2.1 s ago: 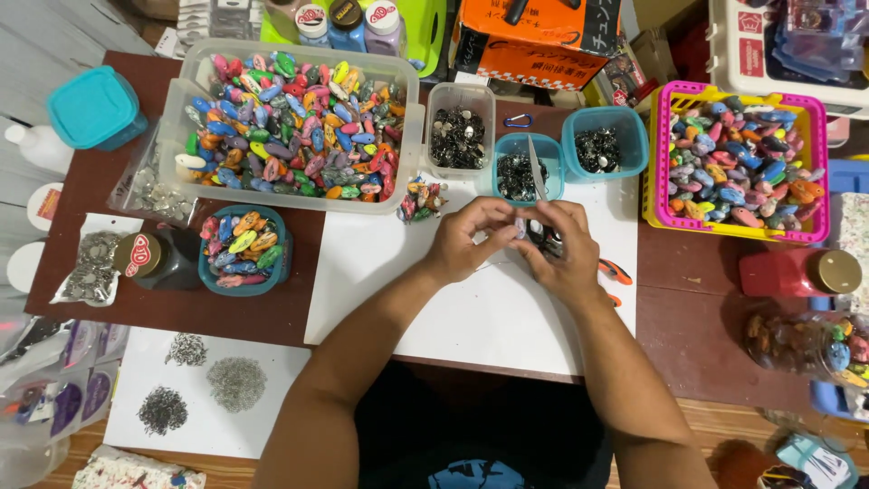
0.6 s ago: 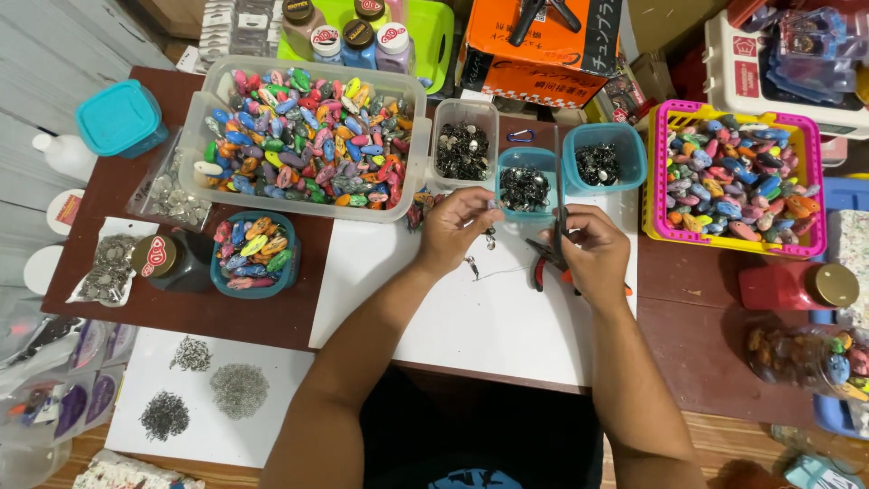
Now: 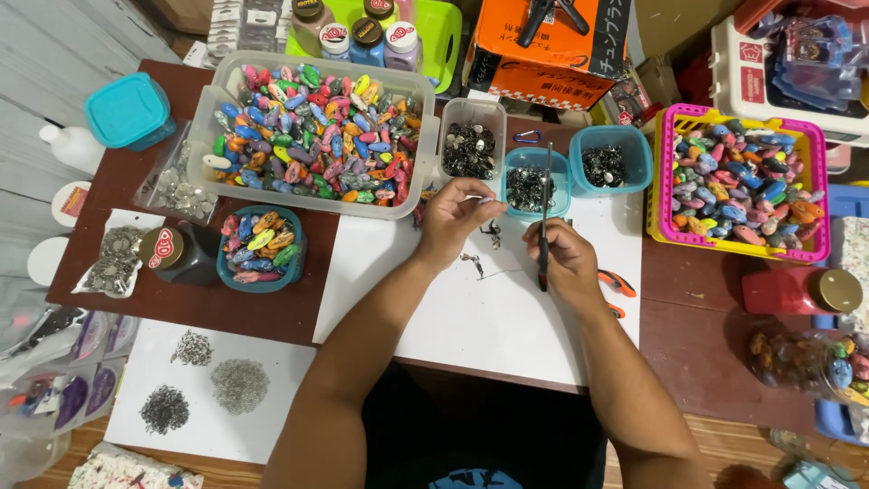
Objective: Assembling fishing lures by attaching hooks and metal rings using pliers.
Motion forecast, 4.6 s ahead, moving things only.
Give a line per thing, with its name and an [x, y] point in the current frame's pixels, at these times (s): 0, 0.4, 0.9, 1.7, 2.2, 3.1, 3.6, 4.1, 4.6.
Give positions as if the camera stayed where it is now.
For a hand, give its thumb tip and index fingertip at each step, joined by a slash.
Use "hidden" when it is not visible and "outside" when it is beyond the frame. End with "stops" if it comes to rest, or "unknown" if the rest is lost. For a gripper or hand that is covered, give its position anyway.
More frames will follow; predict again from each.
black-handled scissors: [545, 228] [536, 224] [528, 233] [528, 234] [531, 232] [515, 242] stops
small purple lure body: [485, 201] [480, 201] [489, 200] [490, 180] stops
left hand: [493, 207]/[488, 194] [489, 203]/[489, 195] [483, 199]/[488, 190] [483, 180]/[489, 168] [488, 186]/[491, 170] [475, 178]/[487, 158] [480, 182]/[492, 162] stops
right hand: [532, 247]/[534, 254] [522, 258]/[526, 266] [517, 265]/[520, 273] [519, 269]/[524, 277] [518, 267]/[525, 275] [513, 283]/[517, 284] [513, 281]/[511, 285] [510, 281]/[516, 289] [507, 285]/[518, 288]

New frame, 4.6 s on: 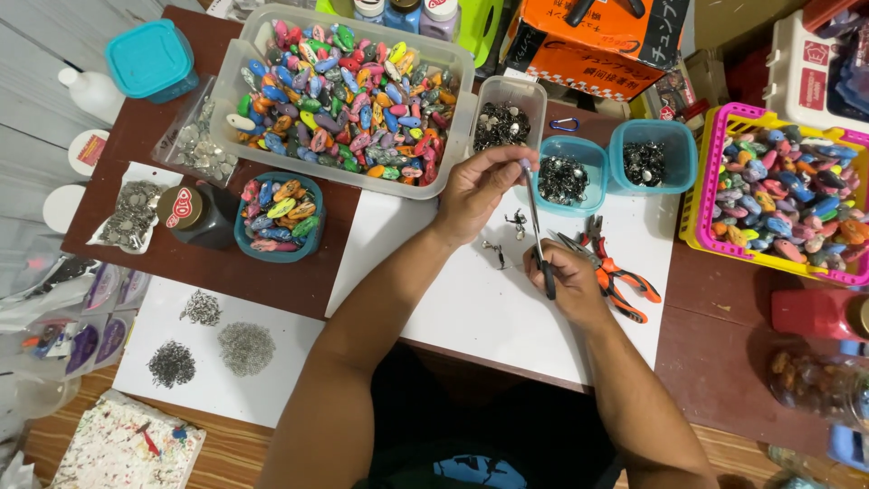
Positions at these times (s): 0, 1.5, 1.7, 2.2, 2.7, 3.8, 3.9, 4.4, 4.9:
black-handled scissors: [538, 235] [539, 234] [541, 233] [551, 231] [547, 233] [546, 232] [547, 232] [579, 231] [574, 223]
small purple lure body: [524, 164] [521, 164] [520, 162] [521, 162] [524, 164] [522, 163] [522, 163] [519, 174] [518, 193]
left hand: [512, 171]/[526, 153] [509, 170]/[521, 155] [509, 169]/[521, 154] [506, 164]/[521, 146] [511, 169]/[526, 151] [510, 169]/[523, 154] [509, 169]/[523, 154] [510, 176]/[520, 163] [512, 181]/[518, 171]
right hand: [529, 276]/[539, 280] [534, 271]/[544, 283] [539, 272]/[544, 283] [571, 278]/[554, 285] [562, 275]/[549, 285] [557, 272]/[551, 282] [558, 272]/[554, 282] [570, 266]/[592, 257] [567, 258]/[592, 241]

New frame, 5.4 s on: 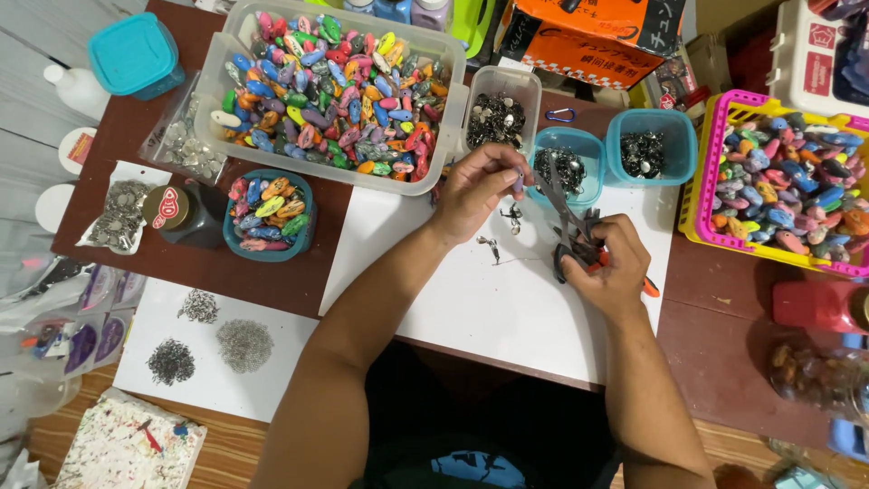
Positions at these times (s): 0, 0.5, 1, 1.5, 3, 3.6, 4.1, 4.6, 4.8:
small purple lure body: [519, 181] [520, 183] [520, 182] [520, 180] [531, 172] [537, 181] [533, 172] stops
left hand: [510, 177]/[516, 165] [517, 187]/[523, 172] [522, 189]/[525, 177] [520, 190]/[521, 180] [534, 186]/[531, 150] [536, 190]/[539, 175] [526, 184]/[531, 169] stops

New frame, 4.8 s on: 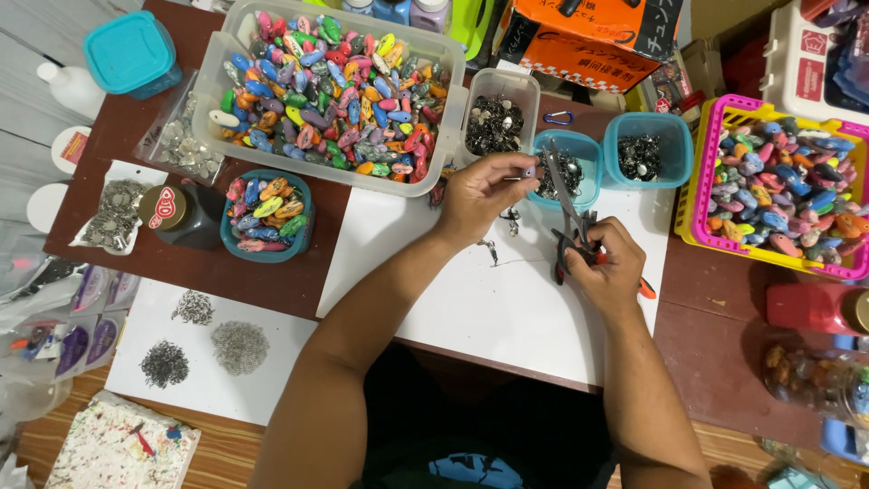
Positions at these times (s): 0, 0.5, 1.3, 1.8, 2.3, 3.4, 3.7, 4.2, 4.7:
black-handled scissors: [570, 211] [570, 210] [574, 208] [563, 224] [558, 230] [562, 234] [561, 232] [594, 220] [606, 210]
small purple lure body: [528, 173] [528, 173] [530, 176] [531, 195] [527, 201] [526, 201] [528, 199] [543, 198] [538, 179]
left hand: [528, 186]/[530, 163] [526, 185]/[529, 166] [529, 190]/[532, 162] [521, 198]/[531, 186] [524, 208]/[526, 194] [524, 210]/[522, 195] [527, 211]/[520, 195] [534, 196]/[538, 185] [537, 190]/[538, 170]
right hand: [568, 247]/[584, 245] [568, 247]/[585, 244] [571, 247]/[589, 244] [571, 265]/[603, 249] [563, 267]/[597, 253] [560, 264]/[598, 257] [558, 267]/[600, 263] [581, 257]/[610, 253] [598, 245]/[618, 245]

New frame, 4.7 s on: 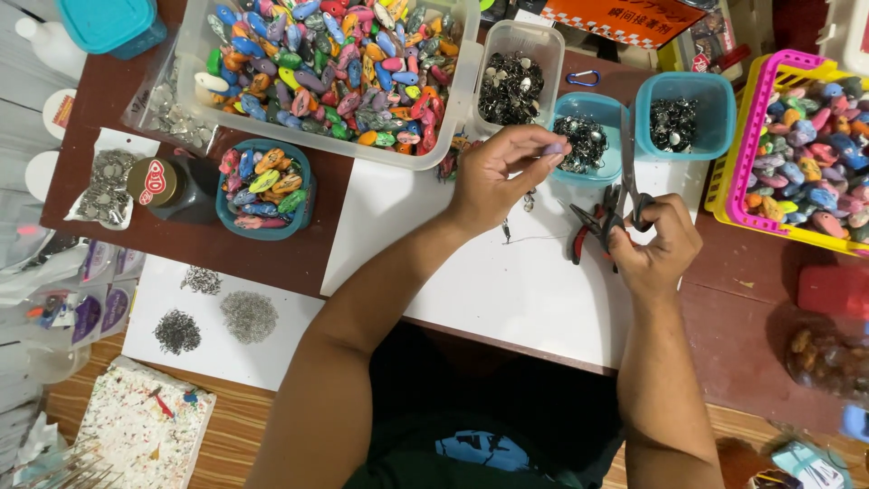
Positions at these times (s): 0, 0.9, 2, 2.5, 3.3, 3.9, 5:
black-handled scissors: [629, 183] [619, 180] [670, 149] [679, 140] [689, 123] stops
small purple lure body: [554, 149] [555, 151] [562, 158] [514, 182] [493, 224] [491, 217] [507, 190]
small metal swivel clasp: [506, 230] [506, 230] [506, 230] [506, 230] [506, 230] [516, 221] [538, 191]
left hand: [552, 162]/[554, 140] [555, 167]/[554, 125] [546, 179]/[560, 175] [517, 198]/[524, 169] [505, 234]/[510, 223] [505, 231]/[509, 220] [519, 202]/[525, 188]
right hand: [617, 222]/[639, 223] [610, 224]/[634, 222] [654, 195]/[676, 200] [669, 180]/[692, 196] [563, 263]/[567, 238] [556, 255]/[557, 247] [624, 180]/[624, 184]

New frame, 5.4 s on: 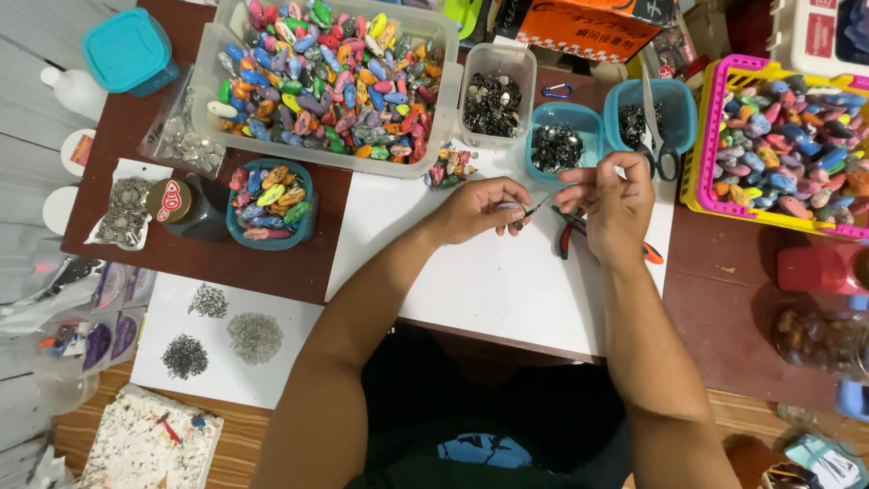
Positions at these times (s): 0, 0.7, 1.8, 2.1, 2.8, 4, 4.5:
small purple lure body: [509, 206] [493, 178] [488, 189] [488, 188] [480, 185] [472, 182] [472, 184]
small metal swivel clasp: [532, 211] [511, 185] [523, 191] [516, 196] [509, 197] [503, 190] [506, 189]
left hand: [518, 213]/[527, 206] [503, 185]/[512, 169] [510, 194]/[516, 186] [507, 192]/[513, 182] [502, 185]/[507, 176] stops
right hand: [608, 164]/[604, 165] [547, 188]/[563, 162] [521, 200]/[530, 182] [517, 205]/[522, 198] [513, 210]/[514, 203] [541, 221]/[550, 201] [589, 269]/[606, 231]

